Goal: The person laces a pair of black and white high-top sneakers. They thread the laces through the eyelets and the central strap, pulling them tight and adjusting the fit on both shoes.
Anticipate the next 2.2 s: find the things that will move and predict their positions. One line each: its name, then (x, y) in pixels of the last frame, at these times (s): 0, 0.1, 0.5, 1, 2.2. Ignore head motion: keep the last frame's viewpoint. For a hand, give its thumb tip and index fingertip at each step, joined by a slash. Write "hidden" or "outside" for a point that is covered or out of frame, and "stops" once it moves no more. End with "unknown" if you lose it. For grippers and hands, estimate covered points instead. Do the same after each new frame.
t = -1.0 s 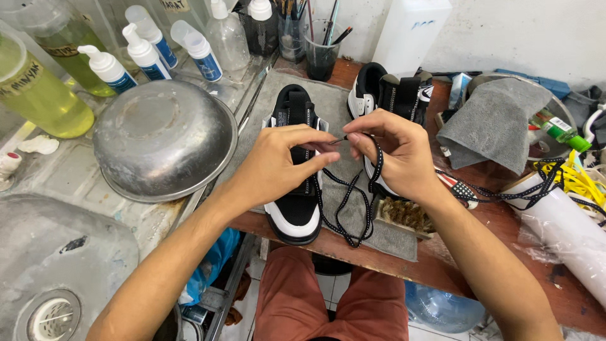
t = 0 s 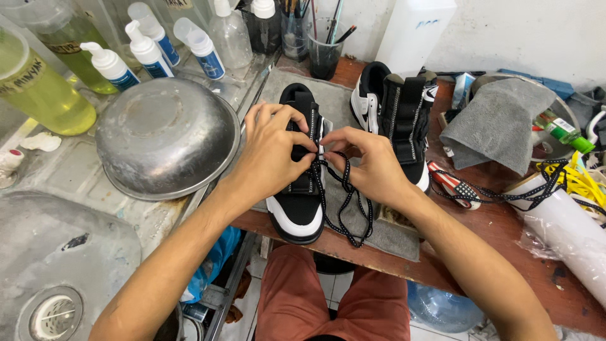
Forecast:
left hand: (311, 158)/(312, 152) (310, 157)/(311, 151) (313, 160)/(314, 153) (302, 160)/(302, 156) (297, 148)/(301, 149)
right hand: (326, 154)/(321, 141) (325, 157)/(319, 140) (322, 154)/(313, 139) (316, 163)/(318, 157) (331, 163)/(327, 152)

